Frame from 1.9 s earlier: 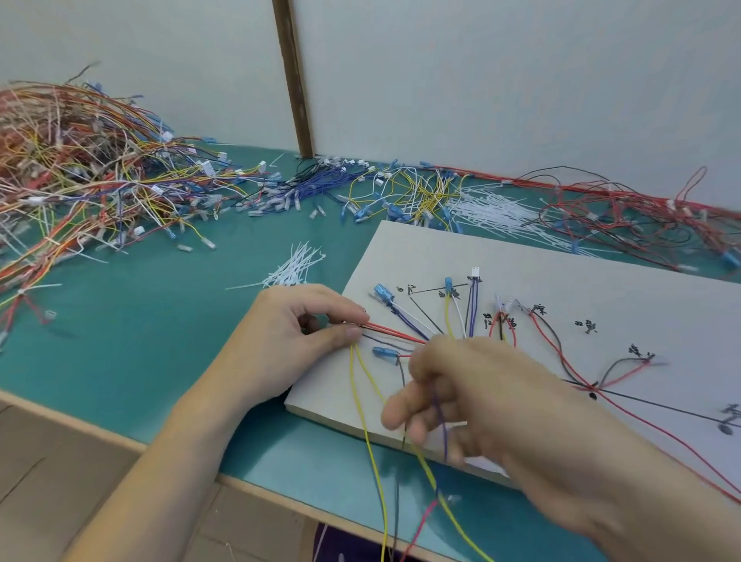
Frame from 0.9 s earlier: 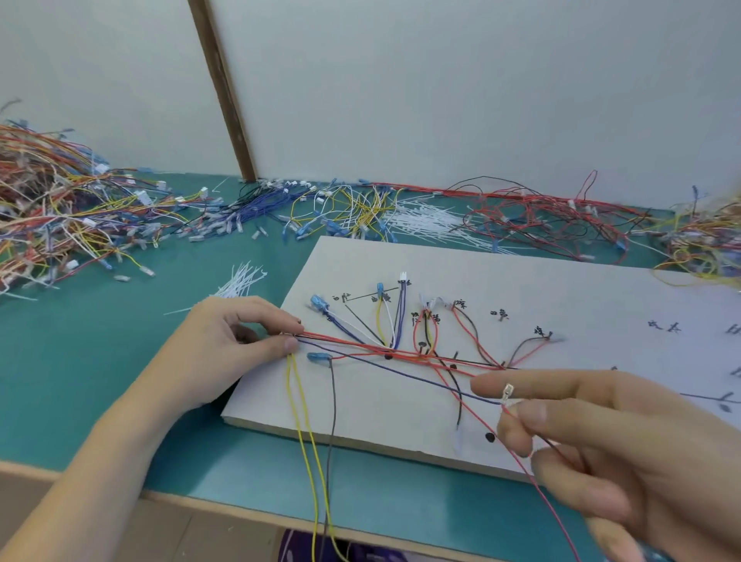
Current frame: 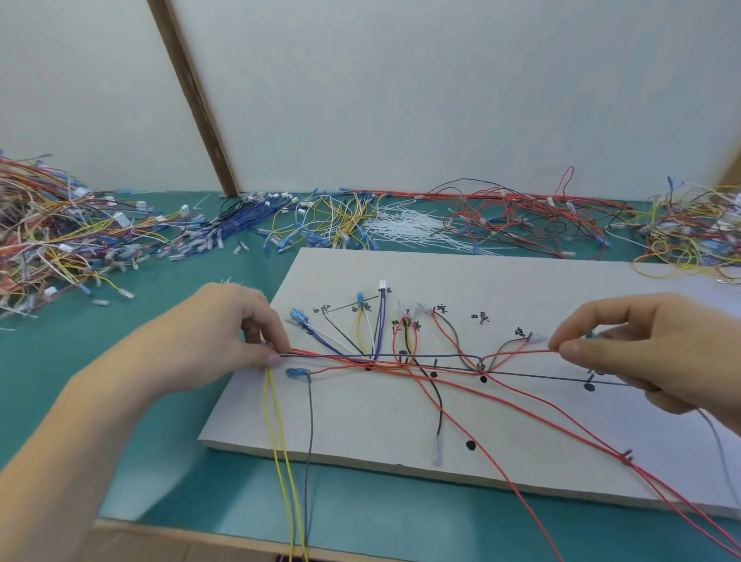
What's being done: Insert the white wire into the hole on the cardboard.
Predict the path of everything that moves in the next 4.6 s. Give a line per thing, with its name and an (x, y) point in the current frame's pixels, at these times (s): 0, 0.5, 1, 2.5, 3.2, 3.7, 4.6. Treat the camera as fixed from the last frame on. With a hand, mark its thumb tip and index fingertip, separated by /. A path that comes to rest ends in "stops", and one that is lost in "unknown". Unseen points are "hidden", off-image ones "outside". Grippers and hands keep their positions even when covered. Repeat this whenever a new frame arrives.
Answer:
white wire with red and blue sections: (527, 352) (509, 351) (507, 342) (521, 373) (475, 286) (386, 269) (468, 331)
left hand: (284, 359)/(290, 352) (370, 361)/(374, 355) (367, 355)/(375, 355) (391, 290)/(397, 290) (368, 356)/(374, 350) (373, 358)/(380, 351) (350, 318)/(352, 312)
right hand: (578, 337)/(547, 338) (548, 336)/(547, 358) (557, 318)/(575, 328) (557, 354)/(578, 372) (500, 280)/(521, 275) (400, 250)/(406, 259) (347, 288)/(355, 294)

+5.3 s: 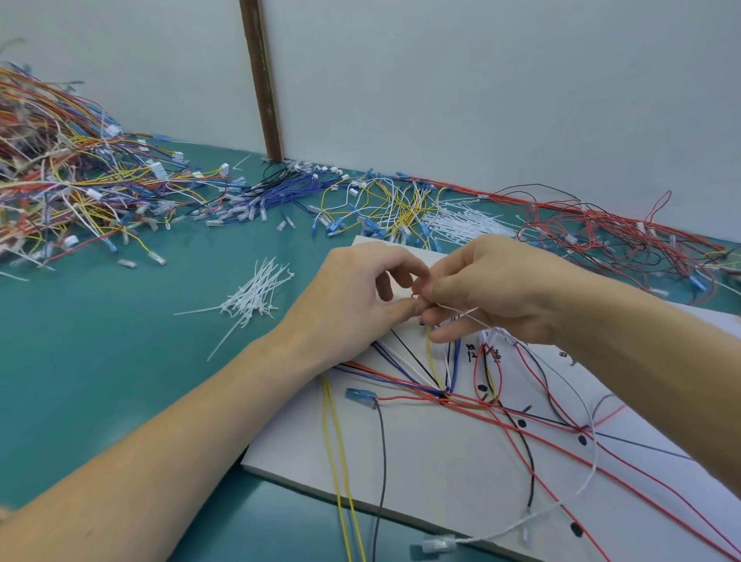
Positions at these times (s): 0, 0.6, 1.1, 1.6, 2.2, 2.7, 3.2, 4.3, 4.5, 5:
white wire with red and blue sections: (475, 319) (432, 349) (389, 355) hidden hidden hidden (648, 463) (438, 370) (426, 363) (421, 359)
left hand: (423, 304)/(426, 281) (394, 293)/(397, 290) (390, 305)/(390, 310) unknown
right hand: (423, 298)/(416, 298) (399, 314)/(392, 294) (415, 368)/(398, 373) unknown

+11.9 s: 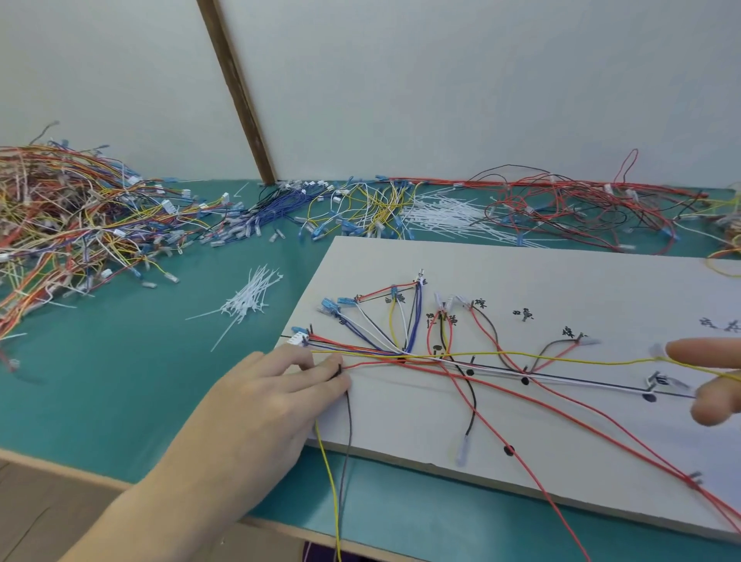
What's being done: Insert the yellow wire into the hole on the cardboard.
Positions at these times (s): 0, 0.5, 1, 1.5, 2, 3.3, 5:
yellow wire: hidden hidden (552, 365) (550, 373) (549, 365) (541, 357) (539, 349)

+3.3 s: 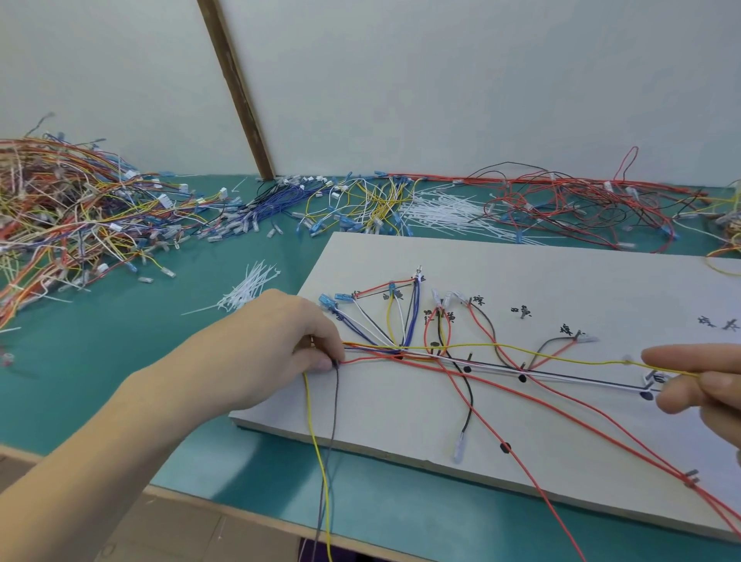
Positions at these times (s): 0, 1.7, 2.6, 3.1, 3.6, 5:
yellow wire: (538, 355) (537, 347) (546, 371) (571, 351) (584, 374) (536, 327)
left hand: (329, 356)/(343, 358) (325, 362)/(346, 361) (339, 326)/(351, 319) (452, 350)/(458, 346) (487, 365)/(490, 359) (522, 367)/(532, 363)
right hand: (690, 371)/(634, 345) (686, 392)/(624, 362) (691, 382)/(644, 361) (654, 333)/(649, 335) (653, 371)/(643, 381) (529, 283)/(538, 307)

